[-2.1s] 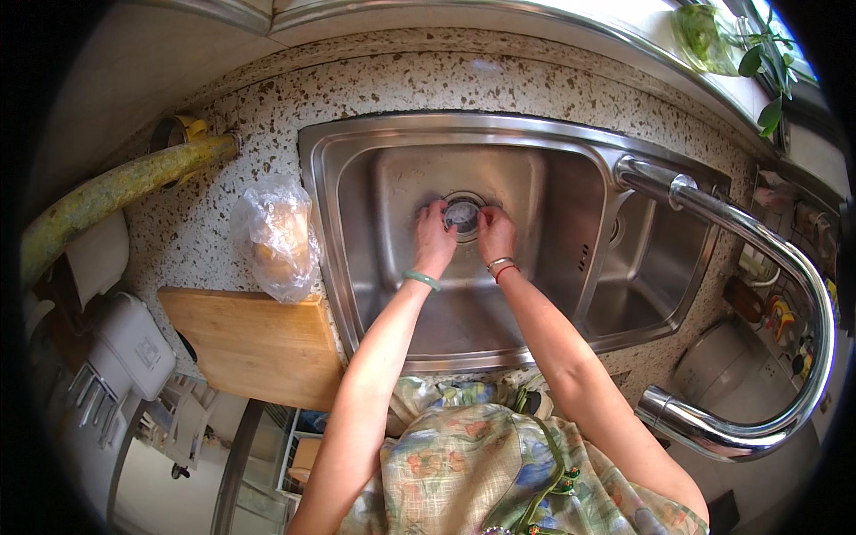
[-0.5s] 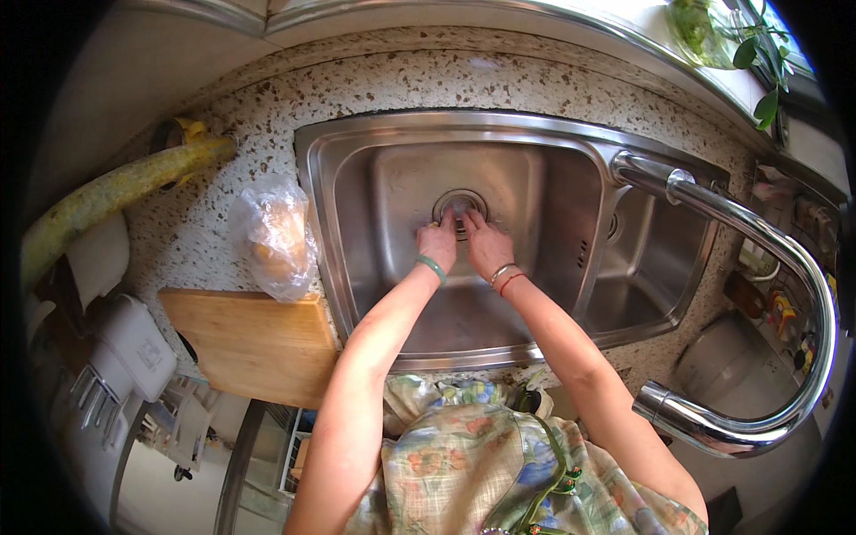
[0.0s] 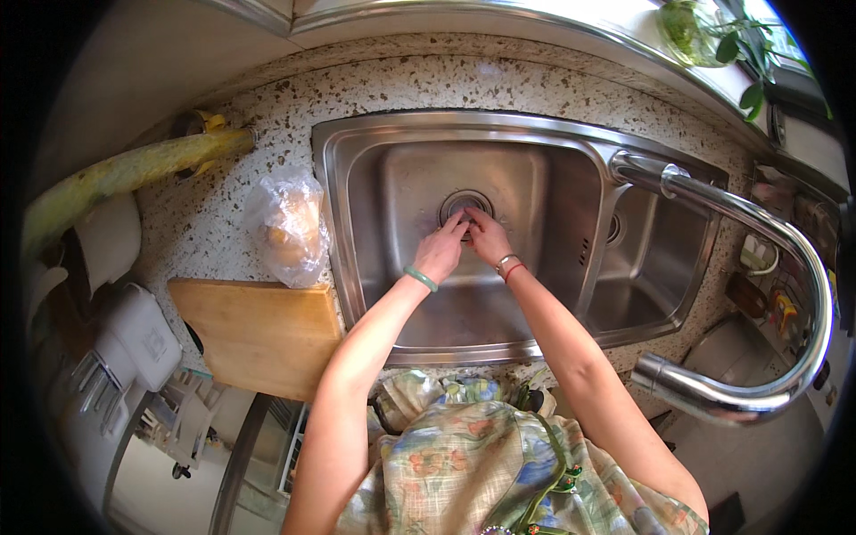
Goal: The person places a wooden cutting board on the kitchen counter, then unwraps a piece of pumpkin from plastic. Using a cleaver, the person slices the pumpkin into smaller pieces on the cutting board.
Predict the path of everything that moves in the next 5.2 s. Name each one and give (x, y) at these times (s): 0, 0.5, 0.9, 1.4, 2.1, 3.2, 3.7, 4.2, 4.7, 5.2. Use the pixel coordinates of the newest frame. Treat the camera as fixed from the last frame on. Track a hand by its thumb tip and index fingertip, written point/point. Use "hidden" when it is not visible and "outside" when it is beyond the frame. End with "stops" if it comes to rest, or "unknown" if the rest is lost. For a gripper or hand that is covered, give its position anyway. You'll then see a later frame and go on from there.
clear plastic bag: (288, 227) (288, 227) (288, 227) (288, 227) (298, 219) (279, 351) (279, 337) (261, 357) (260, 342) (258, 352)
orange piece of pumpkin: (293, 227) (293, 227) (293, 227) (293, 227) (303, 224) (280, 355) (280, 343) (255, 393) (258, 371) (256, 361)
left hand: (457, 242)/(461, 222) (434, 231)/(462, 209) (393, 341)/(427, 301) (256, 341)/(303, 281) (226, 223)/(277, 174) (253, 362)/(268, 330) (254, 342)/(262, 320) (278, 388)/(276, 387) (300, 378)/(298, 372) (290, 362)/(289, 356)
right hand: (468, 222)/(465, 207) (554, 230)/(513, 206) (558, 318)/(506, 293) (482, 302)/(405, 258) (388, 223)/(352, 181) (324, 381)/(312, 346) (343, 364)/(320, 335) (310, 369)/(311, 348) (307, 369)/(313, 357) (336, 380)/(338, 381)

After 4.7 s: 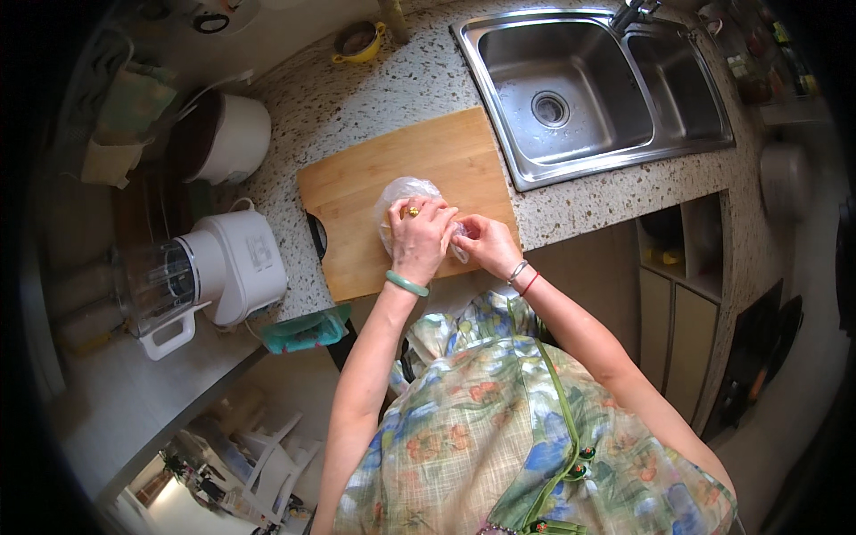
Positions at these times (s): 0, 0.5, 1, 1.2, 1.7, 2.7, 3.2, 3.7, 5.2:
clear plastic bag: (408, 195) (410, 193) (410, 193) (409, 195) (418, 215) (421, 206) (418, 204) (407, 195) (416, 207)
orange piece of pumpkin: (408, 214) (404, 209) (403, 215) (405, 219) (417, 235) (417, 228) (417, 228) (417, 228) (423, 221)
left hand: (453, 226)/(454, 211) (438, 222)/(442, 198) (431, 203)/(420, 188) (423, 203)/(415, 186) (406, 201)/(402, 198) (377, 199)/(367, 201) (370, 197)/(371, 192) (351, 208)/(343, 200) (415, 250)/(380, 208)
right hand: (455, 233)/(459, 226) (500, 192)/(499, 204) (464, 197)/(456, 194) (427, 198)/(428, 196) (431, 202)/(435, 192) (467, 188)/(475, 188) (458, 175)/(462, 174) (488, 177)/(496, 158) (434, 242)/(435, 196)

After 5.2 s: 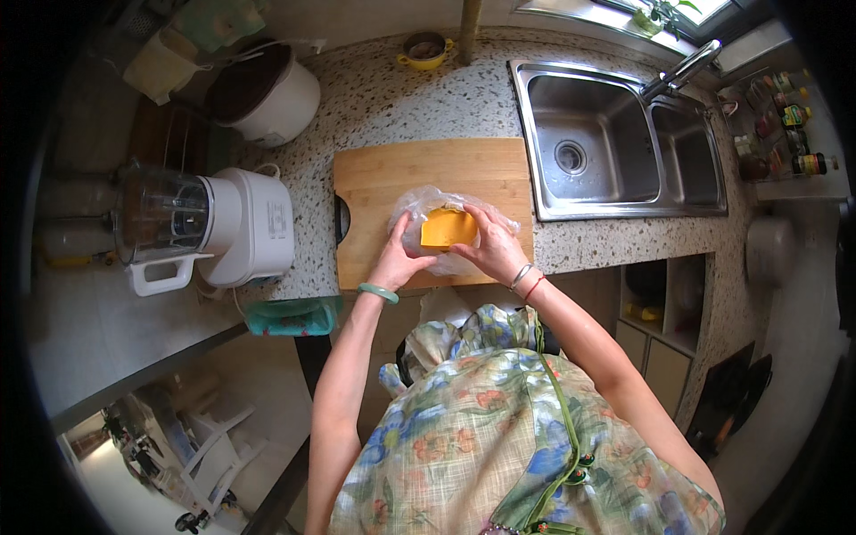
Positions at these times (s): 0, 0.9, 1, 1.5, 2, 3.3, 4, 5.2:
clear plastic bag: (444, 214) (434, 210) (432, 208) (442, 204) (456, 175) (481, 197) (487, 198) (446, 114)
orange piece of pumpkin: (447, 229) (446, 220) (449, 220) (458, 215) (449, 191) (409, 220) stops
left hand: (431, 255)/(407, 208) (431, 246)/(402, 210) (427, 238)/(395, 205) (427, 218)/(419, 204) (443, 193)/(424, 176) (404, 213)/(386, 190) (418, 196)/(398, 160) (403, 119)/(390, 113)
right hand: (457, 249)/(468, 207) (442, 241)/(452, 199) (445, 238)/(456, 199) (448, 230)/(470, 198) (442, 214)/(472, 168) (527, 207)/(556, 178) (515, 231)/(547, 226) (491, 108)/(502, 96)

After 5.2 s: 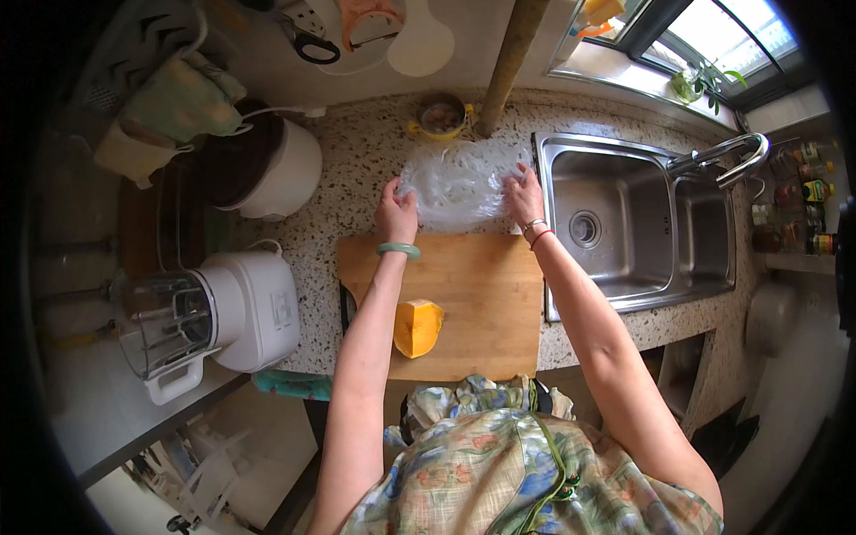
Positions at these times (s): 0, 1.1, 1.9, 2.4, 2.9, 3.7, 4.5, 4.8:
black-handled cleaver: hidden hidden hidden hidden hidden hidden (513, 391) (499, 376)
left hand: (412, 192)/(398, 182) (108, 273)/(138, 154) unknown
right hand: (507, 179)/(520, 163) outside unknown

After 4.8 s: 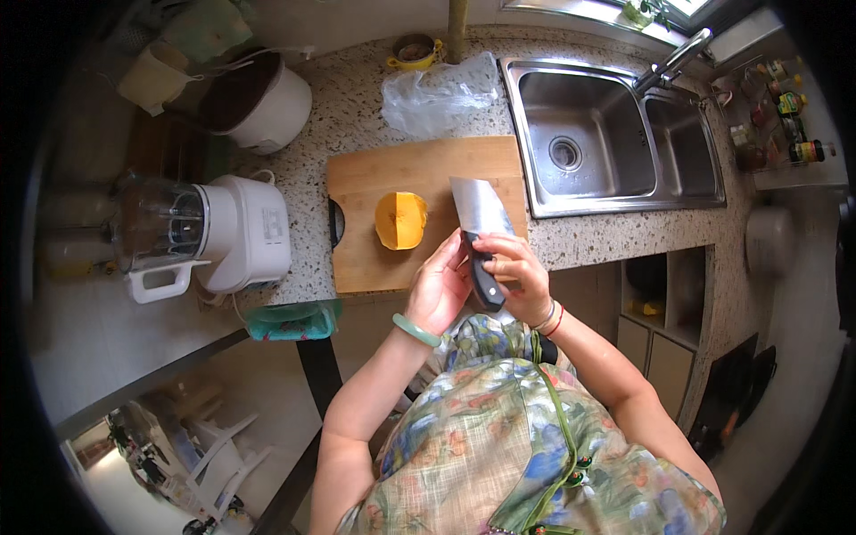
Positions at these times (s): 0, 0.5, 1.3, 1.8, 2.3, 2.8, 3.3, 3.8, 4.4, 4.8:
orange piece of pumpkin: (400, 219) (400, 219) (400, 219) (399, 219) (420, 227) (422, 221) (418, 225) (412, 219) (438, 228) (430, 227)
black-handled cleaver: (481, 230) (488, 235) (495, 213) (494, 208) (498, 206) (505, 201) (486, 196) (485, 204) (497, 215) (478, 215)
left hand: (448, 235)/(468, 226) (477, 267)/(480, 251) (461, 256)/(454, 238) (408, 226)/(375, 199) (426, 238)/(393, 199) (427, 234)/(409, 204) (415, 231)/(395, 200) (411, 225)/(391, 204) (429, 248)/(440, 227) (423, 225)/(413, 205)
right hand: (488, 273)/(489, 265) (488, 302)/(498, 280) (493, 281)/(506, 252) (495, 275)/(507, 248) (505, 269)/(516, 245) (513, 259)/(527, 247) (495, 250)/(510, 259) (498, 261)/(502, 248) (509, 266)/(512, 259) (499, 266)/(502, 271)

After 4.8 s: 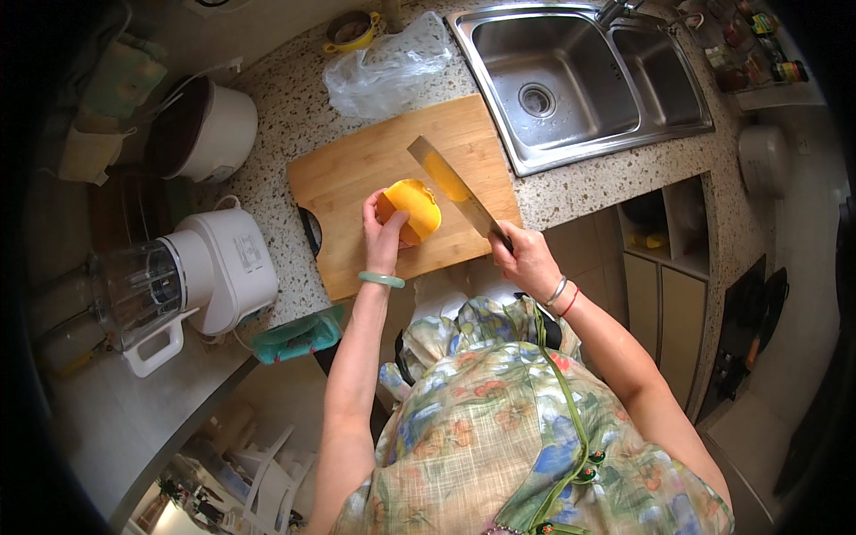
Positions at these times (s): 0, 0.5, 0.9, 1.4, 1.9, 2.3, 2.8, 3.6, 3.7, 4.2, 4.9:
orange piece of pumpkin: (411, 211) (407, 210) (401, 208) (400, 206) (398, 208) (403, 209) (405, 205) (402, 200) (406, 200) (406, 197) (406, 191)
black-handled cleaver: (457, 191) (445, 197) (441, 206) (430, 199) (421, 198) (418, 194) (401, 179) (405, 168) (419, 172) (408, 170) (395, 161)
left hand: (403, 210)/(388, 192) (395, 209)/(374, 181) (388, 205)/(368, 187) (422, 220)/(397, 196) (419, 221)/(394, 199) (425, 219)/(401, 199) (425, 212)/(404, 201) (424, 205)/(405, 193) (428, 205)/(412, 192) (429, 209)/(387, 187) (425, 188)/(409, 187)
right hand: (492, 239)/(496, 243) (478, 241)/(485, 242) (482, 250)/(488, 249) (473, 238)/(481, 235) (470, 238)/(478, 232) (463, 233)/(477, 231) (444, 204)/(463, 206) (438, 197)/(458, 204) (445, 200)/(465, 208) (449, 201)/(465, 202) (442, 184)/(455, 191)

